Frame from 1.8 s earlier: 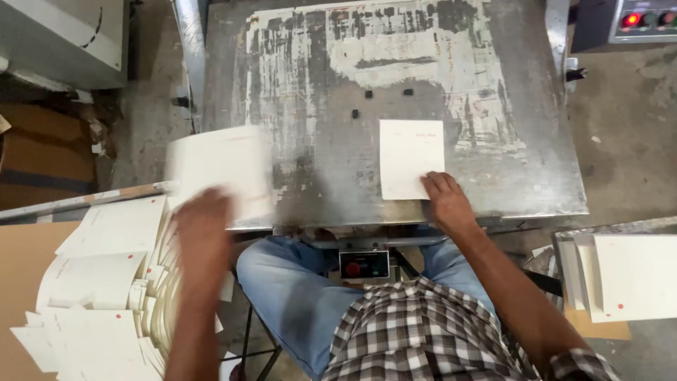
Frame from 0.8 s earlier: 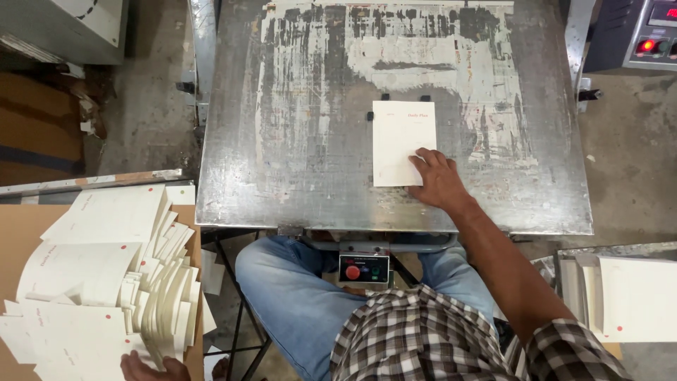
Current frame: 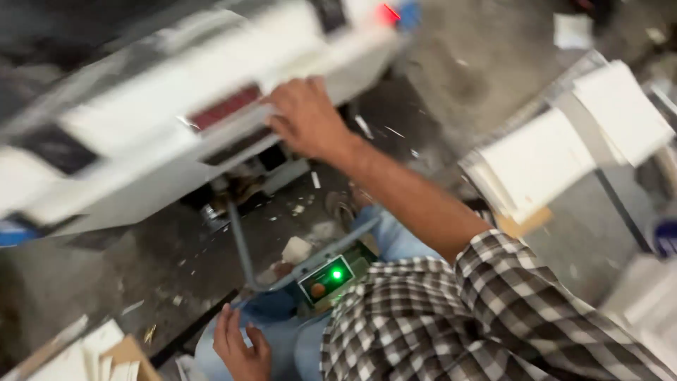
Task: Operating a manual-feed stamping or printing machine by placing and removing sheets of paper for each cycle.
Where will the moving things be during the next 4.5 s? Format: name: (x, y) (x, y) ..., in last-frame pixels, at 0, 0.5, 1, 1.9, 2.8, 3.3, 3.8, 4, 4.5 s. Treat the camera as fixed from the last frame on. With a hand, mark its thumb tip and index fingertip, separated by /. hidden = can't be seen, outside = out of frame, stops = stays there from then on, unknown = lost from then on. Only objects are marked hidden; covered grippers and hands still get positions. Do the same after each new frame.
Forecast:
white printed paper sheet: hidden hidden hidden (254, 164) outside outside outside outside outside
white printed paper sheet: (535, 159) (535, 159) (524, 161) (539, 138) (274, 160) (266, 156) (266, 164) (270, 169) (220, 83)
left hand: (247, 325)/(236, 310) (260, 310)/(258, 295) (262, 319)/(261, 303) (295, 195)/(267, 169) outside unknown
right hand: (272, 124)/(269, 100) (486, 189)/(508, 171) (502, 198)/(509, 179) (555, 172)/(553, 168) (320, 183)/(297, 170) (310, 175)/(290, 165) (293, 191)/(285, 162) (279, 180)/(279, 156) (324, 151)/(321, 138)

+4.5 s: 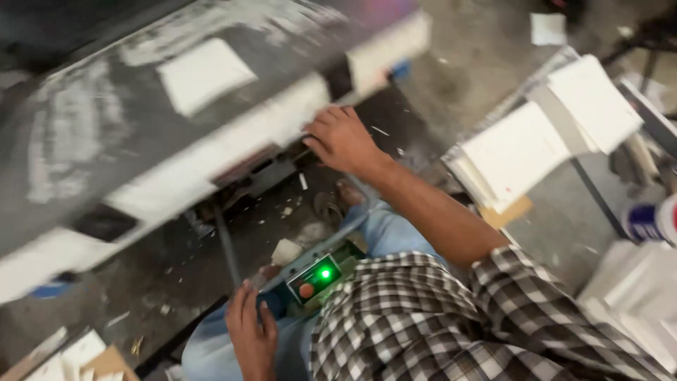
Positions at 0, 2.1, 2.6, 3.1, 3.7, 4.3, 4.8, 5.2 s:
white printed paper sheet: (206, 76) (247, 160) (76, 311) outside outside stops
white printed paper sheet: (515, 151) (497, 82) (275, 166) (252, 157) (255, 160) (258, 149) hidden hidden
left hand: (261, 306)/(254, 290) (278, 191)/(277, 175) (141, 338)/(123, 314) outside outside (233, 352)/(218, 339) (257, 315)/(255, 300) (263, 316)/(263, 301)
right hand: (315, 145)/(311, 131) (528, 116)/(539, 109) (320, 190)/(302, 174) (302, 172)/(282, 162) (300, 189)/(281, 161) (261, 156)/(266, 131) (419, 162)/(423, 160) (476, 195)/(494, 177)

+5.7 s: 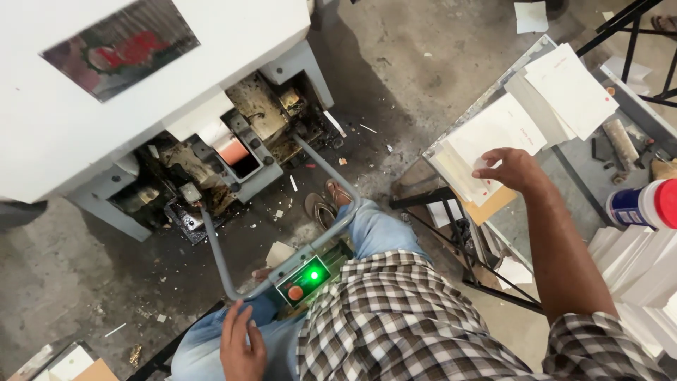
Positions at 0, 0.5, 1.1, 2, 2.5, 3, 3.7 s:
white printed paper sheet: hidden (163, 83) (235, 162) hidden hidden outside hidden
white printed paper sheet: (496, 141) (512, 127) (468, 59) (236, 165) (238, 164) (235, 172) hidden
left hand: (251, 324)/(249, 309) (245, 210)/(242, 199) (267, 198)/(261, 181) unknown
right hand: (475, 177)/(486, 159) (513, 158)/(513, 153) (501, 96)/(496, 107) (290, 176)/(270, 167) (291, 174)/(271, 166) (265, 188)/(259, 159) (385, 156)/(387, 154)

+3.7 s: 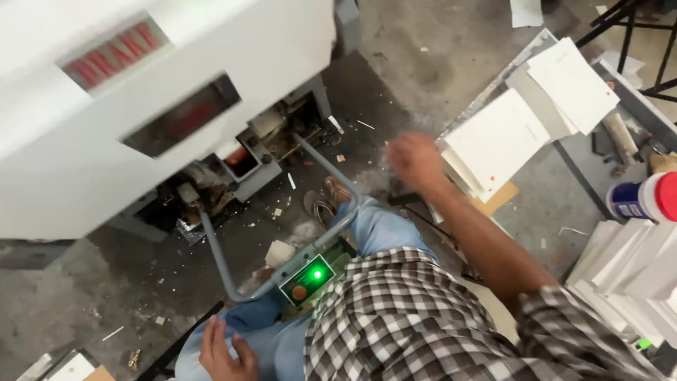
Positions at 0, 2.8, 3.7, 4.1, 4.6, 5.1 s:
white printed paper sheet: (497, 141) (244, 167) (241, 167) (236, 153) hidden hidden
right hand: (389, 151)/(391, 148) (292, 181)/(270, 172) (266, 192)/(256, 163) (237, 162)/(240, 134) (333, 164)/(332, 159) (464, 186)/(483, 160)

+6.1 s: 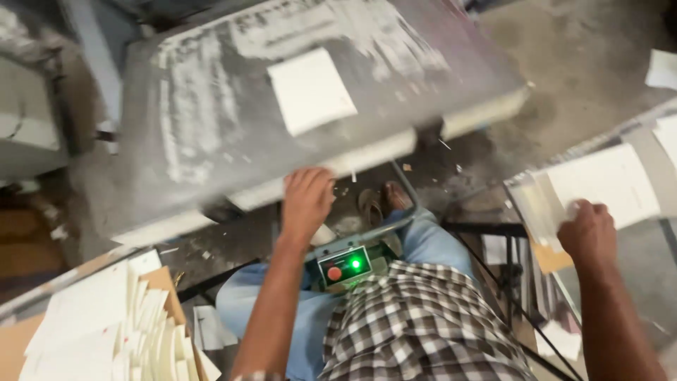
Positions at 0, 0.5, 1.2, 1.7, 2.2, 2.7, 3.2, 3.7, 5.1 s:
white printed paper sheet: (312, 91) (315, 140) outside outside outside hidden hidden hidden hidden
white printed paper sheet: (603, 190) (593, 127) (320, 145) (316, 141) (313, 146) (304, 91) hidden hidden (307, 151)
white printed paper sheet: hidden (570, 195) (570, 195) (570, 195) (570, 195) (570, 195) (570, 195) (576, 193) (497, 91)
left hand: (330, 184)/(331, 172) (325, 176)/(328, 163) outside outside outside (228, 322)/(215, 315) (257, 287)/(253, 274) (262, 295)/(260, 282) (317, 178)/(320, 168)
right hand: (574, 221)/(576, 207) (595, 165)/(593, 162) (358, 171)/(340, 159) (355, 164)/(339, 154) (327, 171)/(328, 142) (328, 120)/(333, 99) (521, 201)/(539, 193) (541, 226)/(556, 209) (521, 139)/(520, 130)

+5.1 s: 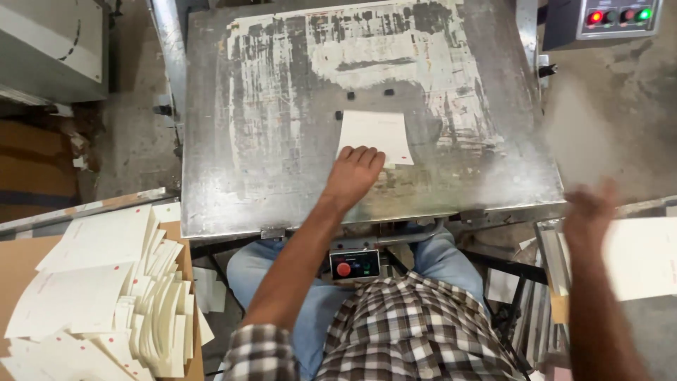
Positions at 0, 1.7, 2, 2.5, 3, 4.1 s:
white printed paper sheet: (374, 139) (61, 356) (61, 356) hidden hidden hidden
white printed paper sheet: (580, 138) (371, 137) (374, 124) hidden hidden (370, 120)
left hand: (368, 169)/(374, 159) (181, 353)/(158, 349) (216, 314)/(197, 303) (257, 270)/(252, 256) (272, 270)/(272, 256) (382, 175)/(380, 152)
right hand: (585, 193)/(586, 183) (371, 160)/(382, 132) (371, 134)/(386, 111) (458, 180)/(461, 175) (555, 289)/(587, 278) (616, 293)/(615, 289)

